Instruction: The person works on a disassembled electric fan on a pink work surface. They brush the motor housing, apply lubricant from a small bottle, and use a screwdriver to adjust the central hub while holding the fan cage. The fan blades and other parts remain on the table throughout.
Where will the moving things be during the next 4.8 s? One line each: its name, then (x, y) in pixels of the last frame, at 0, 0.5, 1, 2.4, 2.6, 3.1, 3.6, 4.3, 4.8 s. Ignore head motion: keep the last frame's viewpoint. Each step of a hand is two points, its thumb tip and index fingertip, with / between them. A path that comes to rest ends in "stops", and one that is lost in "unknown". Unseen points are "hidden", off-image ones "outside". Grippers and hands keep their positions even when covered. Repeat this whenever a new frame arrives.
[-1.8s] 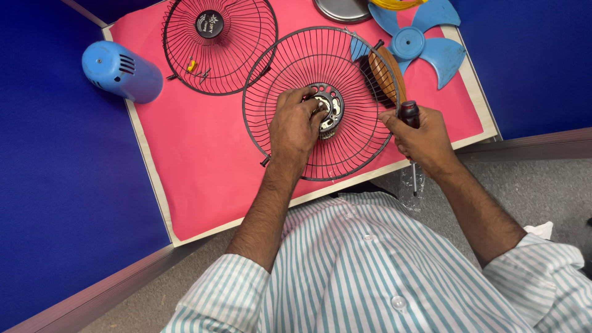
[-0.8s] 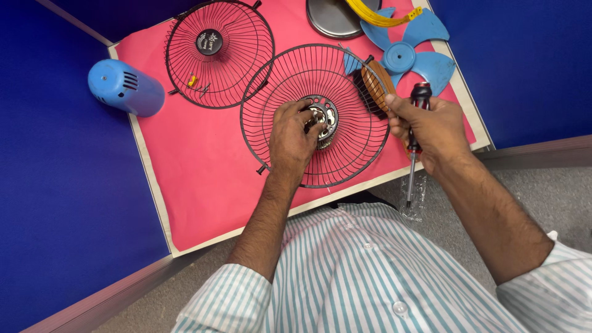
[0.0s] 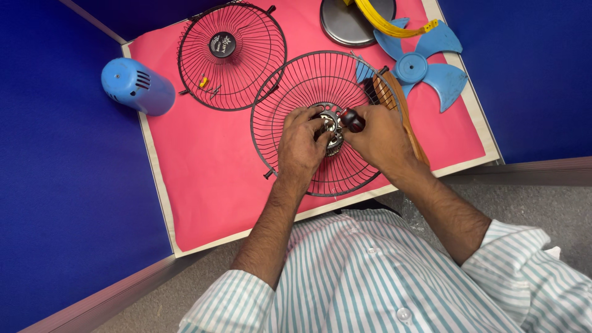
screwdriver with dark red handle: (356, 124) (356, 129) (358, 125) (366, 112) (366, 111) (360, 118) (355, 121) (360, 113) (359, 113)
right hand: (342, 129)/(352, 129) (341, 134)/(357, 134) (339, 141)/(353, 136) (362, 114)/(383, 86) (361, 115)/(382, 82) (357, 125)/(369, 96) (364, 130)/(373, 94) (354, 120)/(375, 88) (348, 118)/(375, 90)

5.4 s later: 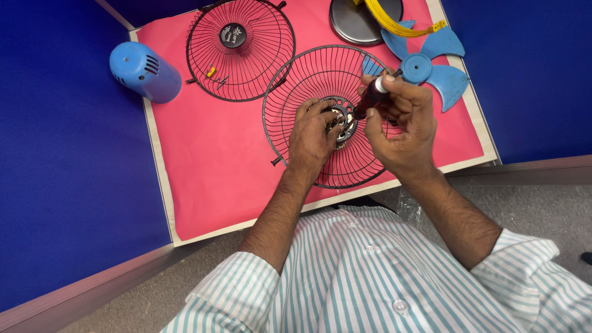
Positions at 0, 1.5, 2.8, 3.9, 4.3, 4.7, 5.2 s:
screwdriver with dark red handle: (364, 105) (367, 103) (366, 102) (361, 96) (361, 94) (362, 92) (466, 63)
left hand: (341, 131)/(339, 117) (340, 130)/(337, 118) (340, 121)/(335, 112) (342, 120)/(338, 113) (343, 119)/(337, 113) (340, 119)/(335, 111) (334, 121)/(331, 113)
right hand: (368, 115)/(389, 86) (354, 107)/(384, 77) (354, 104)/(383, 85) (362, 103)/(378, 71) (366, 97)/(380, 66) (353, 94)/(378, 68) (484, 51)/(506, 9)

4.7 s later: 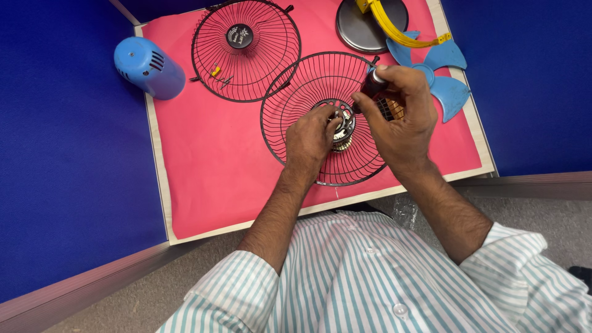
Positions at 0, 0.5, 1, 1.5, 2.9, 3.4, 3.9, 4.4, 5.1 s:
black wire fan grille with open hub ring: (332, 120) (329, 120) (323, 116) (323, 120) (327, 113) (331, 115) (330, 120) (303, 119) (244, 104)
screwdriver with dark red handle: (365, 94) (467, 71) (383, 106) (369, 116) (351, 110) (433, 103) (430, 130) (385, 131) (330, 142)
round metal fan motor: (339, 129) (339, 129) (339, 129) (339, 129) (339, 129) (339, 129) (339, 129) (339, 129) (306, 143)
left hand: (340, 121)/(336, 113) (335, 123)/(332, 114) (275, 127)/(257, 128) (263, 128)/(267, 123) (263, 113)/(267, 108) (270, 123)/(273, 120) (272, 136)/(274, 130) (242, 145)/(251, 140) (194, 155)/(201, 144)
right hand: (356, 96)/(382, 72) (485, 60)/(508, 20) (365, 108)/(378, 101) (335, 125)/(346, 115) (339, 121)/(346, 106) (408, 68)/(409, 79) (415, 98)/(415, 102) (359, 107)/(359, 109) (307, 167)/(324, 111)

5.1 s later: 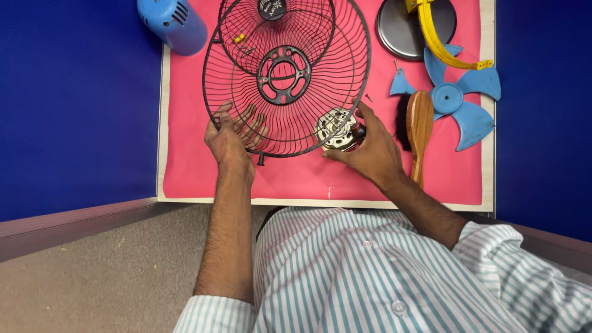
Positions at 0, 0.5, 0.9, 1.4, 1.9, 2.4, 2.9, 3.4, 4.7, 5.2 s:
black wire fan grille with open hub ring: (284, 75) (277, 75) (280, 75) (283, 76) (291, 79) (273, 73) (268, 83) (295, 84) (336, 91) (340, 97)
screwdriver with dark red handle: (359, 135) (377, 162) (377, 162) (378, 169) (377, 168) (388, 150) (362, 111) (354, 118) (362, 135) (361, 138)
round metal fan motor: (338, 130) (361, 113) (382, 103) (396, 102) (395, 103) (373, 98) (339, 103) stops
left hand: (221, 112)/(230, 103) (217, 112)/(224, 102) (218, 112)/(226, 102) (221, 111)/(230, 102) (226, 110)/(236, 102) (210, 107)/(219, 97) (204, 115)/(212, 106) (227, 109)/(236, 101) (262, 90)/(271, 84) (264, 90)/(274, 84)
right hand: (329, 154)/(361, 103) (388, 102)/(371, 119) (410, 106)/(364, 111) (419, 106)/(363, 107) (421, 109)/(362, 111) (389, 99)/(380, 111) (324, 119)/(351, 92) (321, 122)/(353, 94) (324, 127)/(355, 96) (320, 128)/(350, 99)

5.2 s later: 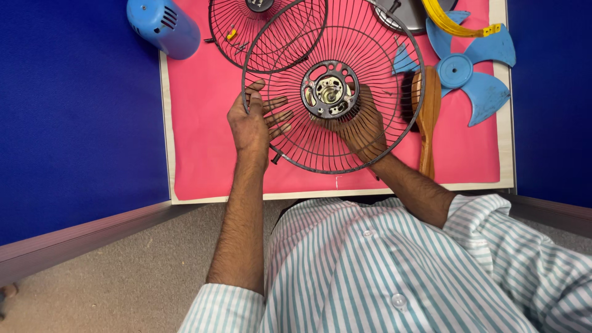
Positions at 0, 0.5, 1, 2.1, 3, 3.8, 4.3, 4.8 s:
black wire fan grille with open hub ring: (331, 88) (328, 95) (338, 98) (329, 105) (327, 105) (383, 123) (452, 104) (425, 109)
screwdriver with dark red handle: (357, 128) (352, 127) (353, 131) (371, 128) (375, 136) stops
left hand: (252, 90)/(263, 83) (249, 96)/(261, 90) (260, 94)/(271, 88) (254, 101)/(263, 91) (249, 103)/(259, 92) (275, 108)/(294, 99) (325, 128)/(298, 90) (334, 130)/(331, 76)
right hand: (314, 122)/(343, 88) (320, 122)/(337, 90) (331, 109)/(341, 93) (365, 125)/(376, 88) (377, 106)/(385, 88) (466, 112)/(438, 116) (538, 119)/(497, 116) (515, 111)/(476, 114)

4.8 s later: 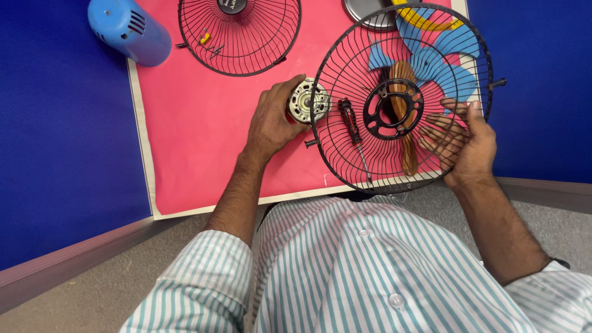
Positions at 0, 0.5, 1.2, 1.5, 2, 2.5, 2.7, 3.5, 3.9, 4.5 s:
black wire fan grille with open hub ring: (398, 104) (385, 102) (323, 105) (317, 111) (312, 104) (302, 107) (305, 110) (310, 123) (306, 114) (298, 107)
round metal fan motor: (308, 101) (310, 104) (318, 106) (315, 109) (312, 105) (304, 107) (302, 108) (300, 109) (300, 111) (296, 109)
left hand: (309, 131)/(301, 77) (325, 128)/(293, 86) (319, 125)/(300, 88) (315, 128)/(300, 92) (309, 125)/(294, 93) (302, 127)/(288, 100) (298, 126)/(289, 91) (294, 131)/(286, 90) (297, 132)/(285, 91) (284, 133)/(275, 96)
right hand: (482, 101)/(446, 106) (466, 100)/(435, 104) (397, 80)/(372, 93) (391, 80)/(364, 91) (386, 68)/(359, 84) (364, 56)/(343, 75) (355, 48)/(338, 67) (337, 46)/(336, 66) (336, 34)/(333, 52) (325, 34)/(319, 52)

